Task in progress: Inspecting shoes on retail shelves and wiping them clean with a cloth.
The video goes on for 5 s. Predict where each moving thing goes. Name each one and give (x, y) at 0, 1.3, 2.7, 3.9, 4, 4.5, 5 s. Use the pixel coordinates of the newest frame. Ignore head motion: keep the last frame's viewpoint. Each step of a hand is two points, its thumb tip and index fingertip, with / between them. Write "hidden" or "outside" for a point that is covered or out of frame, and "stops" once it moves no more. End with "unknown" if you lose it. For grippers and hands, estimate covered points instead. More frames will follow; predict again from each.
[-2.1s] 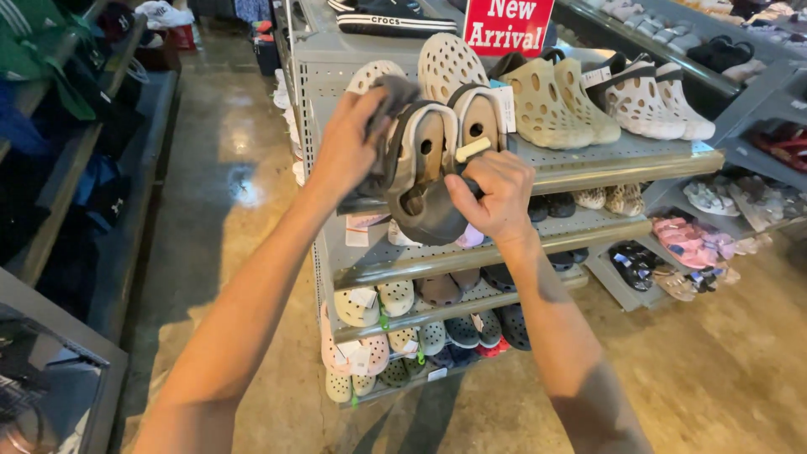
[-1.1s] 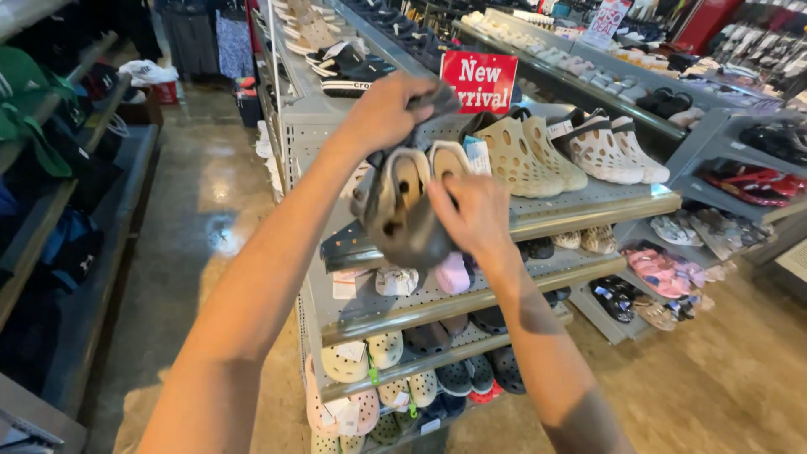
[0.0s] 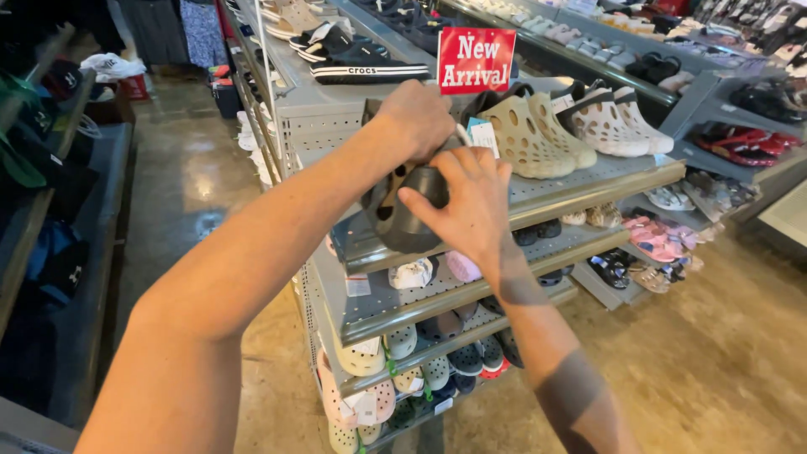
dark gray cloth: (451, 136) (381, 143) (330, 190) (432, 197) (433, 197) (440, 187) (543, 224)
pair of white clogs with black straps: (414, 195) (412, 161) (407, 168) (451, 159) (452, 158) (458, 156) (528, 178)
left hand: (426, 143)/(428, 134) (401, 108)/(392, 100) (367, 166)/(334, 167) (453, 227)/(428, 190) (452, 223)/(428, 188) (453, 214)/(434, 173) (560, 202)/(553, 182)
right hand: (404, 197)/(433, 169) (445, 112)/(462, 92) (441, 160)/(460, 132) (437, 148)/(443, 131) (439, 149)/(444, 131) (453, 148)/(456, 123) (558, 217)/(548, 197)

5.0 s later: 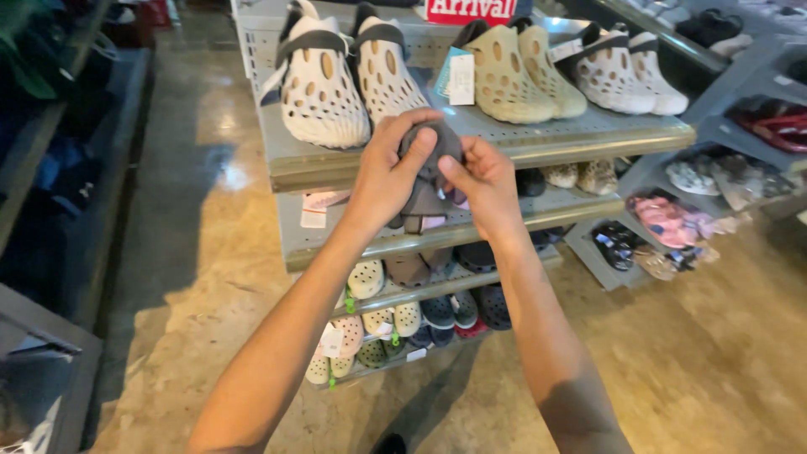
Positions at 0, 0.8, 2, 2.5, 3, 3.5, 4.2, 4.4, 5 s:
dark gray cloth: (429, 164) (546, 272) (563, 290) (563, 266) (536, 236) (485, 79) (465, 75) (465, 72) (449, 34)
pair of tan clogs with black heels: (517, 73) (517, 73) (517, 73) (517, 73) (517, 73) (517, 73) (483, 91) (485, 90) (477, 105)
left hand: (433, 138)/(436, 118) (530, 258)/(528, 255) (541, 271)/(540, 249) (534, 249)/(536, 218) (537, 234)/(526, 210) (480, 65)/(465, 49) (461, 32)/(468, 21) (472, 27)/(471, 11) (449, 19)/outside
right hand: (448, 159)/(445, 139) (572, 274)/(571, 251) (595, 291)/(587, 267) (591, 268)/(600, 237) (554, 200)/(556, 195) (496, 47)/(498, 29) (481, 25)/(474, 20) (491, 18)/(481, 13) (518, 49)/(521, 32)

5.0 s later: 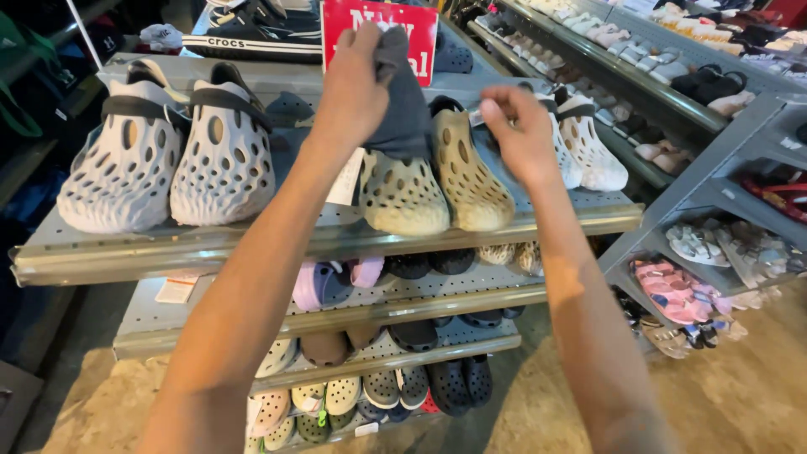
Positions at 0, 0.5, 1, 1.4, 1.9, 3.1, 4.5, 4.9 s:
dark gray cloth: (398, 101) (437, 139) (452, 143) (441, 137) (512, 164) (526, 162) (501, 156) (513, 157)
pair of tan clogs with black heels: (435, 174) (434, 164) (447, 172) (442, 158) (420, 146) (406, 145) stops
left hand: (396, 86)/(391, 64) (435, 174)/(423, 147) (455, 188)/(431, 156) (418, 151)/(421, 137) (493, 172)/(491, 167) (516, 188)/(519, 175) (480, 180)/(490, 170) (497, 173)/(500, 171)
right hand: (478, 117)/(483, 100) (448, 212)/(492, 176) (459, 213)/(525, 181) (468, 207)/(539, 173) (468, 210)/(538, 173) (474, 201)/(520, 174) (466, 213)/(527, 165) (464, 213)/(527, 168)

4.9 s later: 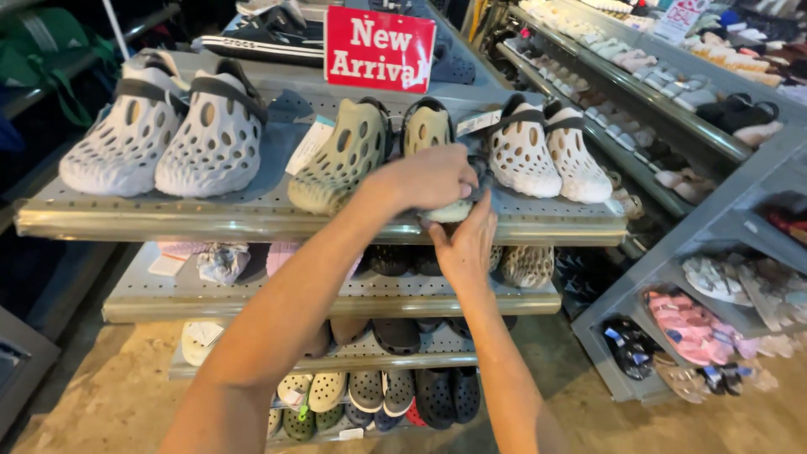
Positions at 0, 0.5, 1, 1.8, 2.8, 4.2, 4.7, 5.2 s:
dark gray cloth: (477, 173) (470, 139) (428, 162) (356, 129) (332, 190) (376, 162) (386, 193) (316, 149)
pair of tan clogs with black heels: (385, 158) (381, 160) (385, 160) (384, 160) (368, 162) (401, 166) (395, 167) (406, 171)
left hand: (461, 187)/(465, 186) (463, 164)/(468, 158) (436, 172)/(436, 169) (357, 149)/(360, 140) (331, 167)/(329, 168) (367, 191)/(372, 182) (382, 236)/(393, 192) (326, 178)/(324, 156)
right hand: (429, 224)/(489, 184) (420, 222)/(485, 185) (410, 224)/(476, 174) (345, 208)/(380, 198) (339, 209)/(370, 183) (432, 145)/(451, 133) (371, 127)/(408, 121) (387, 137)/(416, 104)

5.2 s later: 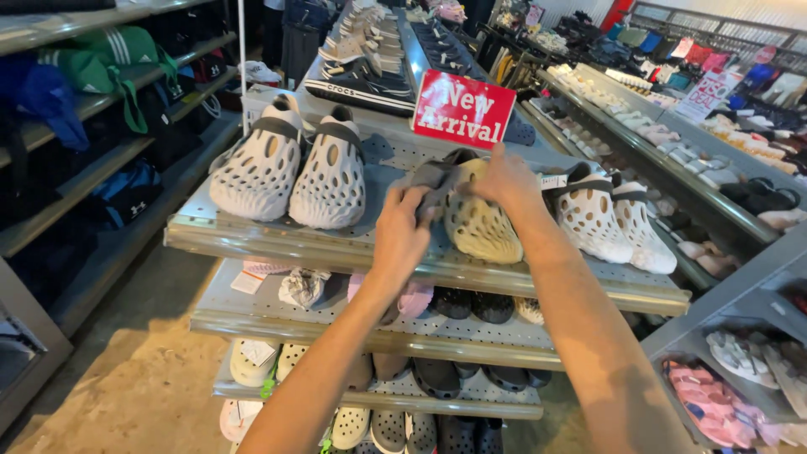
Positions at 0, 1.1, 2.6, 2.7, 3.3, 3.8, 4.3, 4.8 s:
dark gray cloth: (429, 187) (469, 165) (452, 181) (452, 192) (493, 157) (476, 218) (514, 239) (521, 267)
pair of tan clogs with black heels: (482, 212) (513, 213) (504, 212) (493, 212) (481, 221) (471, 212) (464, 206) (462, 202)
left hand: (433, 215)/(435, 194) (481, 174)/(481, 154) (451, 162)/(474, 170) (453, 165)/(475, 167) (495, 199)/(482, 142) (454, 245)/(483, 215) (511, 288)/(529, 263) (490, 297)/(524, 263)
right hand: (469, 179)/(499, 151) (512, 185)/(531, 168) (494, 219)/(483, 196) (515, 207)/(502, 194) (533, 194)/(525, 183) (491, 204)/(469, 178) (483, 191)/(463, 177) (474, 187)/(459, 184)

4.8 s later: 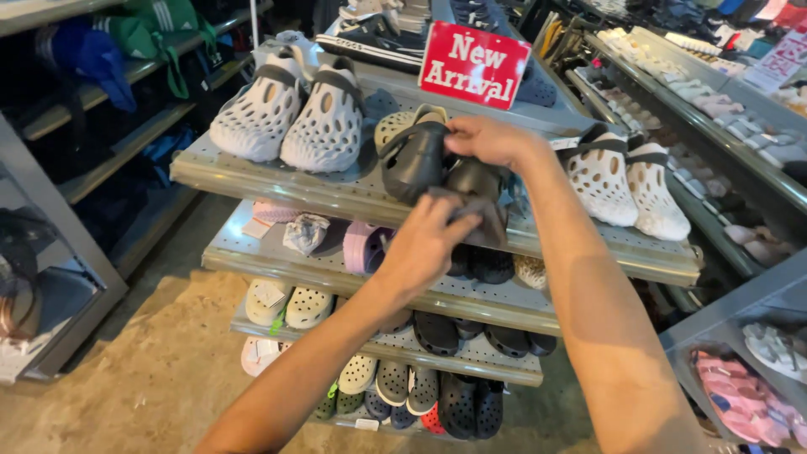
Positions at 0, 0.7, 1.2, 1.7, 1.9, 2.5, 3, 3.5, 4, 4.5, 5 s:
dark gray cloth: (474, 217) (401, 112) (452, 336) outside (410, 412) outside (418, 397) (423, 431) (450, 447) (430, 441) (452, 453)
pair of tan clogs with black heels: (438, 158) (473, 155) (476, 339) outside outside outside outside outside outside outside outside
left hand: (445, 245)/(475, 212) (395, 157)/(396, 122) (419, 357)/(430, 331) outside (405, 424)/(405, 411) outside (418, 422)/(421, 410) (431, 433)/(438, 425) (445, 441)/(456, 436) outside/(428, 444) outside/(451, 448)
right hand: (448, 141)/(437, 140) (487, 119)/(505, 132) (517, 393)/(543, 391) outside outside outside outside outside outside outside outside/(473, 443)

